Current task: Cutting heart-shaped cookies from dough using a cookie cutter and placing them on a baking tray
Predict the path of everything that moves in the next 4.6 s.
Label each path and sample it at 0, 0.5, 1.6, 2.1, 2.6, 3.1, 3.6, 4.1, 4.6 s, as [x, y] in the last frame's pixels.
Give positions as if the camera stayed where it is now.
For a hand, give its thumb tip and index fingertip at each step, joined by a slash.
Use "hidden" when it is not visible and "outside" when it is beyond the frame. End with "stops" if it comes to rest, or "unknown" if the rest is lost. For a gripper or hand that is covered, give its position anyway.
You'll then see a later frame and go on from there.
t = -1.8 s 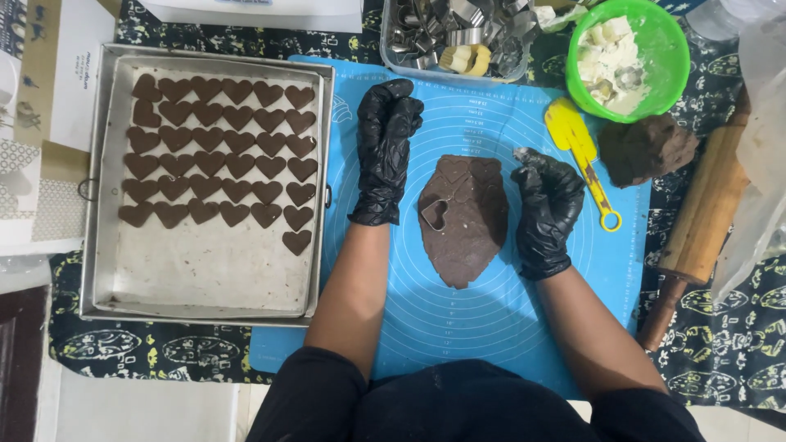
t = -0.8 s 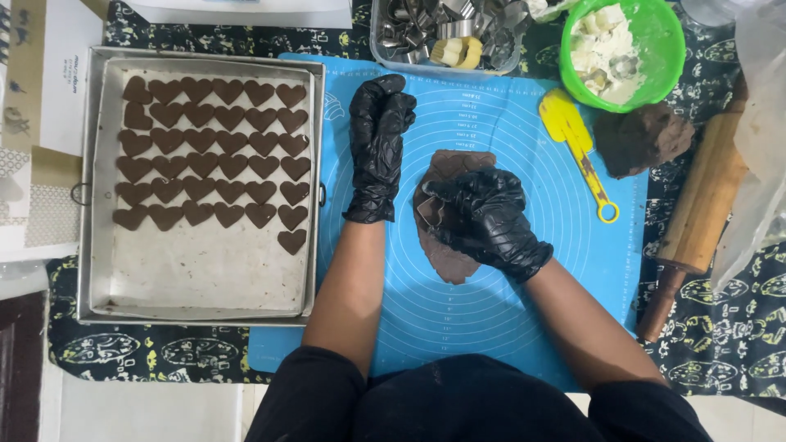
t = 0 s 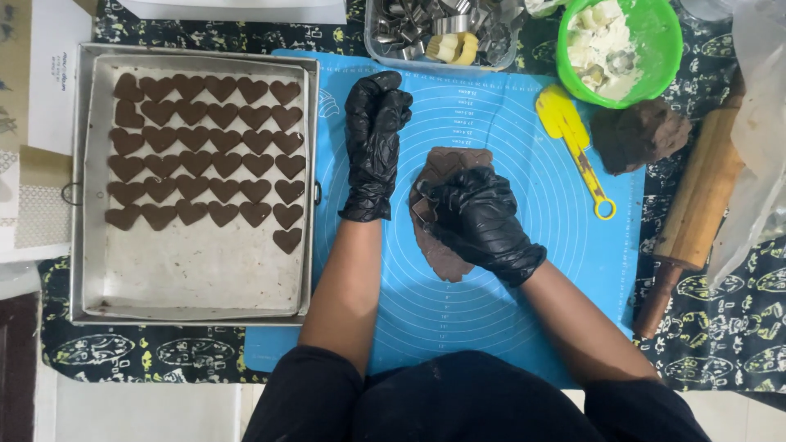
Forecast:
heart-shaped metal cookie cutter: [424, 210] [424, 210] [457, 212] [451, 213] [451, 214] [448, 213] [453, 212] [452, 211] [490, 203]
right hand: [429, 230]/[429, 193] [423, 234]/[430, 190] [452, 238]/[461, 212] [451, 234]/[453, 200] [452, 227]/[454, 199] [455, 225]/[452, 201] [451, 239]/[459, 188] [454, 243]/[454, 190] [485, 240]/[487, 180]

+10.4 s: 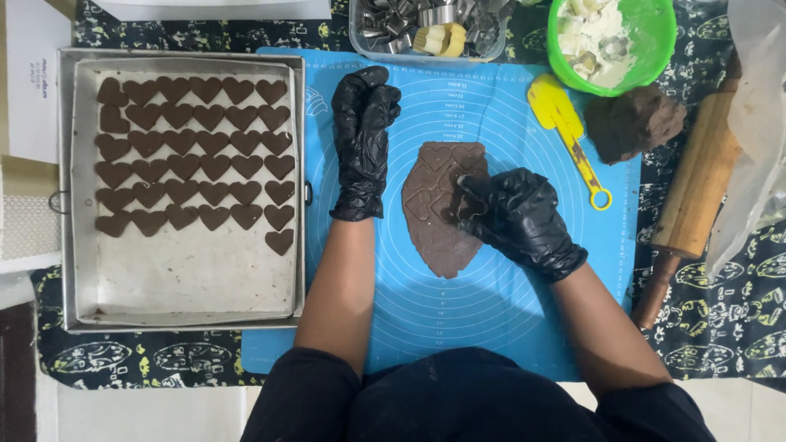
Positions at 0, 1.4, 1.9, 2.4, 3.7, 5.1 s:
heart-shaped metal cookie cutter: [470, 206] [469, 207] [469, 209] [579, 145] hidden [608, 55]
right hand: [465, 224]/[461, 188] [541, 167]/[566, 178] [467, 214]/[472, 199] [567, 153]/[583, 150] [602, 31]/[623, 26] [618, 38]/[623, 32]

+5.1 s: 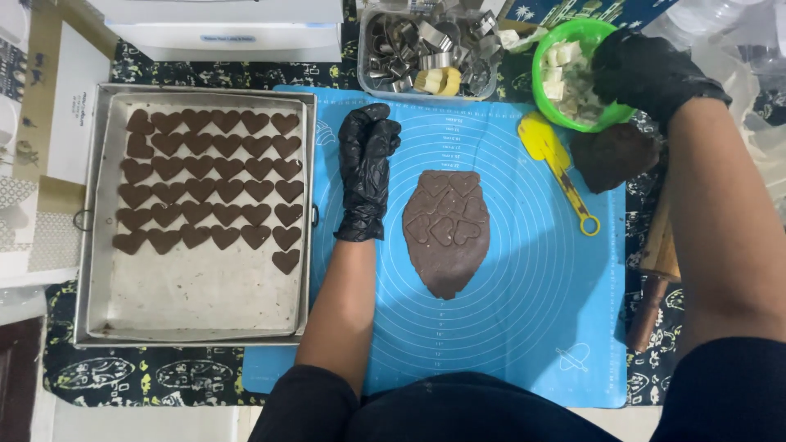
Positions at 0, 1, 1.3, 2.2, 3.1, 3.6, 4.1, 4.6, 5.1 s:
heart-shaped metal cookie cutter: [592, 96] hidden hidden [579, 80] [585, 109] [509, 167] [511, 165] [432, 252] [427, 256]
right hand: [599, 81]/[603, 76] [601, 51]/[619, 52] [590, 55]/[614, 59] [575, 75]/[596, 65] [579, 139]/[590, 126] [502, 184]/[521, 139] [493, 182]/[507, 155] [427, 259]/[423, 236] [420, 265]/[420, 243]

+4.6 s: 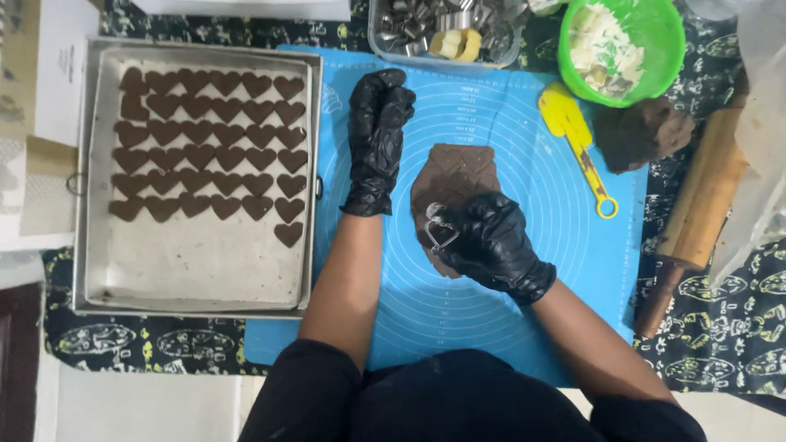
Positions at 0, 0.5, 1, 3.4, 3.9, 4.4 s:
heart-shaped metal cookie cutter: [440, 231] [433, 235] [432, 234] [430, 235] [432, 232] [524, 166]
right hand: [435, 237]/[432, 214] [428, 244]/[429, 221] [429, 251]/[431, 224] [426, 250]/[423, 234] [435, 251]/[427, 219] [522, 172]/[520, 177]

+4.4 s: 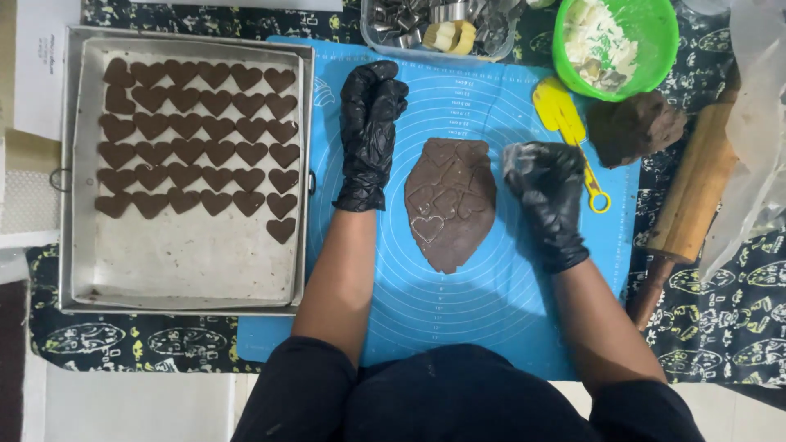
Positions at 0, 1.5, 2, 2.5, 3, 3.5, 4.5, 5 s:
heart-shaped metal cookie cutter: [517, 161] [457, 236] [453, 234] [453, 236] [458, 236] [454, 238] stops
right hand: [515, 167]/[513, 171] [445, 244]/[448, 216] [445, 245]/[446, 215] [444, 245]/[445, 216] [478, 246]/[450, 216] [446, 243]/[443, 222] [451, 244]/[441, 212] [449, 253]/[442, 216]

